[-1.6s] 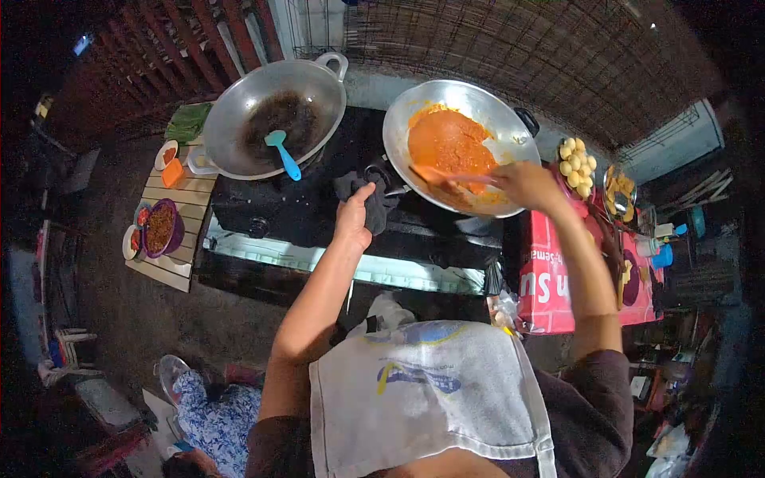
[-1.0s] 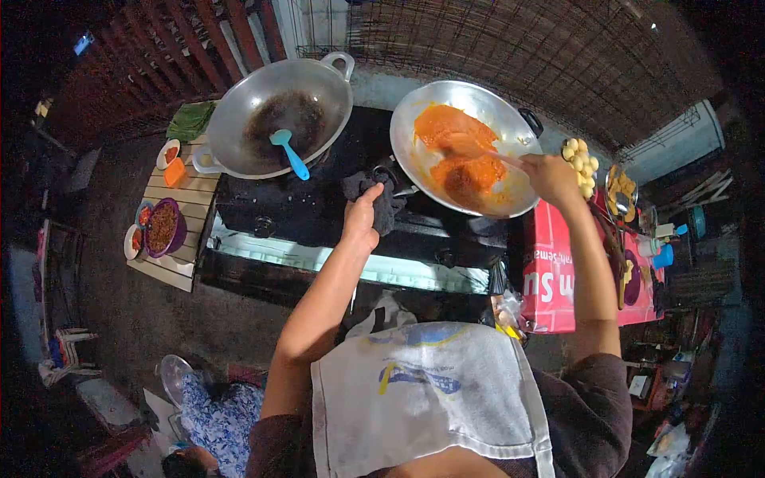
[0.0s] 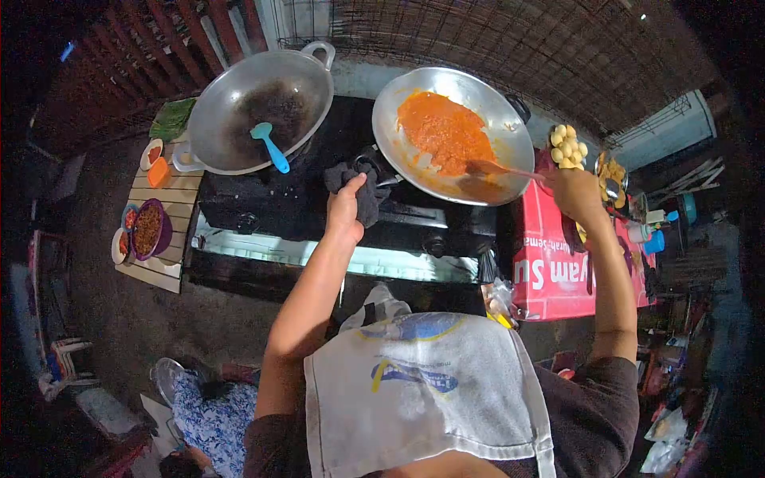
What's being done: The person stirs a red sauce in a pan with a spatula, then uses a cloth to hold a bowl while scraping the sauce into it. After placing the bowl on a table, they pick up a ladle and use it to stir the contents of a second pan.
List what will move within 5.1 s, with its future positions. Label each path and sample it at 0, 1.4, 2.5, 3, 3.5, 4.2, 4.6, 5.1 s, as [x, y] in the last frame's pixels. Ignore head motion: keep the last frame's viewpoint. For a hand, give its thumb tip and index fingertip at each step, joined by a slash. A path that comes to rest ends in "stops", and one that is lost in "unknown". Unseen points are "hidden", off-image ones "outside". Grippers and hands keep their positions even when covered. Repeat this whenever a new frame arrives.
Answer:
pink spatula: [504, 170] [509, 105] [492, 140] [501, 178] [450, 158] [454, 175] [418, 177] [418, 177]
blue spatula: [271, 147] [271, 147] [271, 147] [271, 147] [271, 147] [271, 147] [257, 145] [309, 176]
dark gray cloth: [357, 190] [357, 187] [356, 193] [358, 194] [360, 198] [357, 209] [310, 280] [228, 318]
left hand: [362, 175]/[366, 172] [364, 177]/[363, 175] [364, 178]/[365, 178] [364, 178]/[369, 178] [366, 180]/[369, 180] [361, 191]/[362, 192] [312, 270]/[324, 270] [216, 309]/[236, 303]
right hand: [550, 182]/[549, 182] [547, 107]/[536, 102] [526, 129]/[533, 128] [529, 151]/[534, 148] [490, 167]/[488, 163] [477, 186]/[480, 183] [267, 165]/[268, 150] [341, 237]/[341, 202]

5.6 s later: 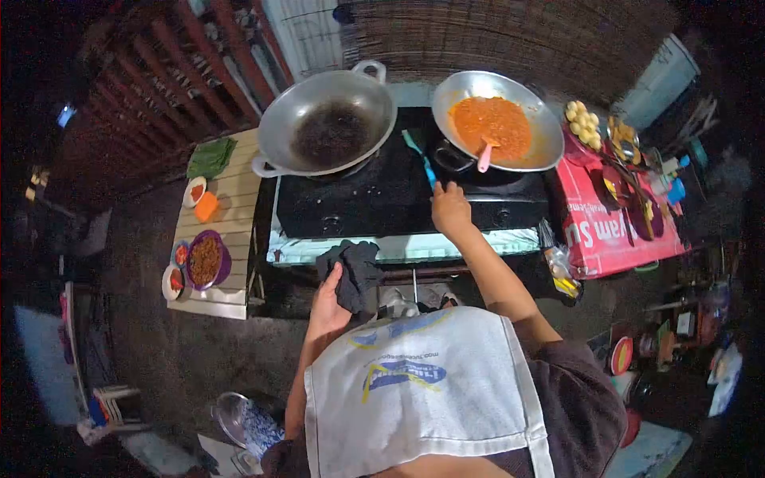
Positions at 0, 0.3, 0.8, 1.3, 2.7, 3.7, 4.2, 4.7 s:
pink spatula: [486, 153] [490, 141] [517, 137] [544, 122] [520, 125] [515, 110] [533, 140] [489, 132]
blue spatula: [423, 160] [411, 142] stops
dark gray cloth: [353, 271] [376, 237] [443, 177] [444, 173] [442, 173] [438, 173] [439, 172] [443, 177]
left hand: [337, 264]/[355, 256] [365, 227]/[381, 218] [437, 161]/[445, 165] [446, 159]/[441, 157] [445, 159]/[439, 159] [441, 160]/[439, 159] [444, 159]/[440, 158] [446, 164]/[441, 163]
right hand: [440, 193]/[441, 180] [479, 150]/[483, 151] [560, 125]/[560, 125] [561, 104]/[561, 105] [538, 108]/[539, 107] [542, 107]/[542, 105] [551, 117]/[550, 116] [518, 132]/[514, 130]

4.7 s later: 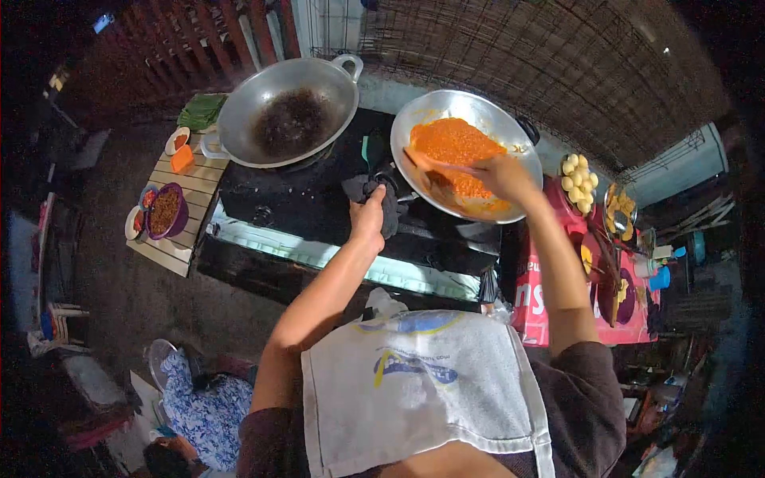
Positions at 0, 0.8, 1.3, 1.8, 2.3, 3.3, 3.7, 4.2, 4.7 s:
pink spatula: [445, 165] [446, 172] [484, 195] [498, 214] [520, 169] [510, 122] [535, 160] [507, 165] [486, 154]
right hand: [479, 173]/[477, 170] [480, 192]/[477, 189] [521, 222]/[514, 215] [544, 225]/[536, 218] [562, 175]/[564, 174] [540, 125]/[529, 121] [552, 147]/[553, 148] [534, 153]/[537, 156] [513, 146]/[514, 147]

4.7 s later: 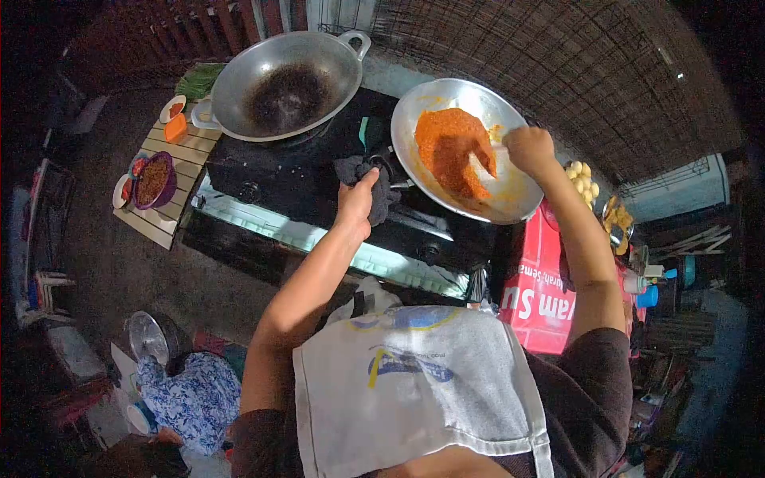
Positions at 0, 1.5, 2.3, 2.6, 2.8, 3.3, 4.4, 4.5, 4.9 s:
pink spatula: [490, 148] [507, 189] [470, 176] [455, 169] [468, 140] [476, 132] [495, 152] [512, 187] [529, 168]
right hand: [520, 144]/[521, 145] [536, 160]/[536, 157] [514, 164]/[509, 159] [498, 170]/[491, 166] [496, 159]/[491, 156] [503, 156]/[495, 148] [531, 164]/[530, 163] [543, 173]/[544, 176] [548, 155]/[549, 157]

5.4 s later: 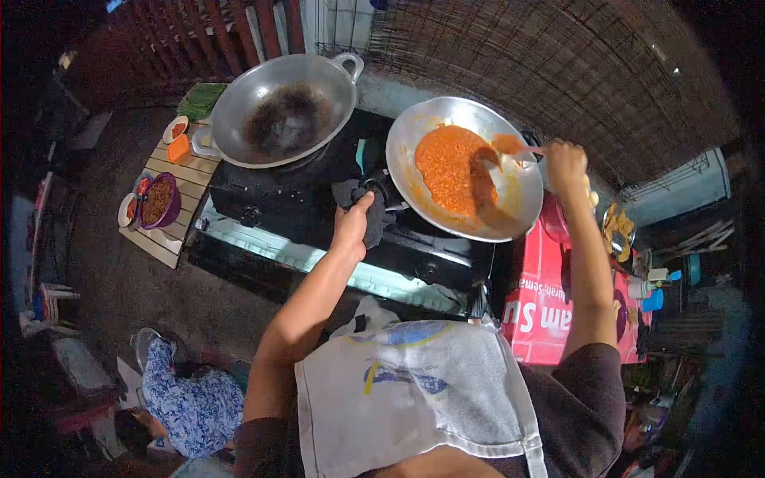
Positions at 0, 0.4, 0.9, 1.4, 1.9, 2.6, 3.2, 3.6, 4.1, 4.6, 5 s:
pink spatula: [520, 147] [492, 127] [494, 152] [493, 159] [512, 177] [477, 147] [490, 206] [453, 191] [459, 149] [494, 159] [473, 203]
right hand: [548, 153]/[545, 155] [535, 135]/[522, 129] [536, 154]/[529, 151] [538, 163]/[536, 164] [533, 157]/[537, 162] [511, 152]/[512, 149] [522, 185]/[523, 182] [489, 188]/[489, 186] [486, 176]/[480, 169] [527, 186]/[520, 179] [512, 215]/[508, 213]

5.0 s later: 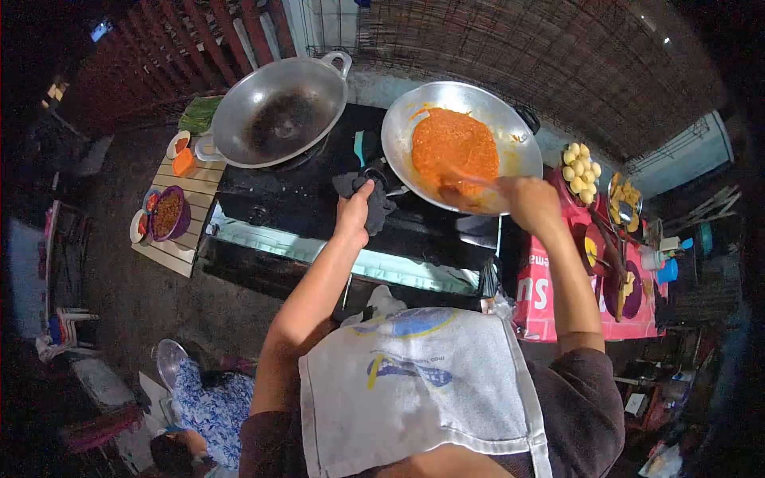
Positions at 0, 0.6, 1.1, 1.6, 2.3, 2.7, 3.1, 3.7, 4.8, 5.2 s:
pink spatula: [471, 180] [476, 154] [463, 177] [452, 182] [452, 182] [452, 182] [452, 182] [452, 182] hidden hidden
dark gray cloth: [367, 196] [367, 201] [348, 255] [245, 354] [214, 345] [209, 320] [195, 315] [162, 293] [172, 254] [148, 241]
white bowl of chili paste with red spoon: [139, 226] [139, 226] [139, 226] [139, 226] [139, 226] [139, 226] [139, 226] [139, 226] [137, 225] [121, 227]
left hand: [371, 183]/[373, 184] [374, 185]/[373, 185] [327, 242]/[347, 238] [226, 349]/[248, 342] [206, 347]/[221, 343] [199, 321]/[220, 317] [181, 314]/[202, 315] [148, 290]/[162, 287] [143, 239]/[147, 239] [127, 243]/[128, 243]
right hand: [509, 187]/[505, 186] [515, 174]/[511, 171] [485, 199]/[477, 181] [240, 364]/[241, 339] [217, 365]/[223, 353] [218, 335]/[208, 326] [198, 324]/[191, 317] [161, 300]/[157, 284] [168, 253]/[178, 253] [143, 251]/[147, 249]

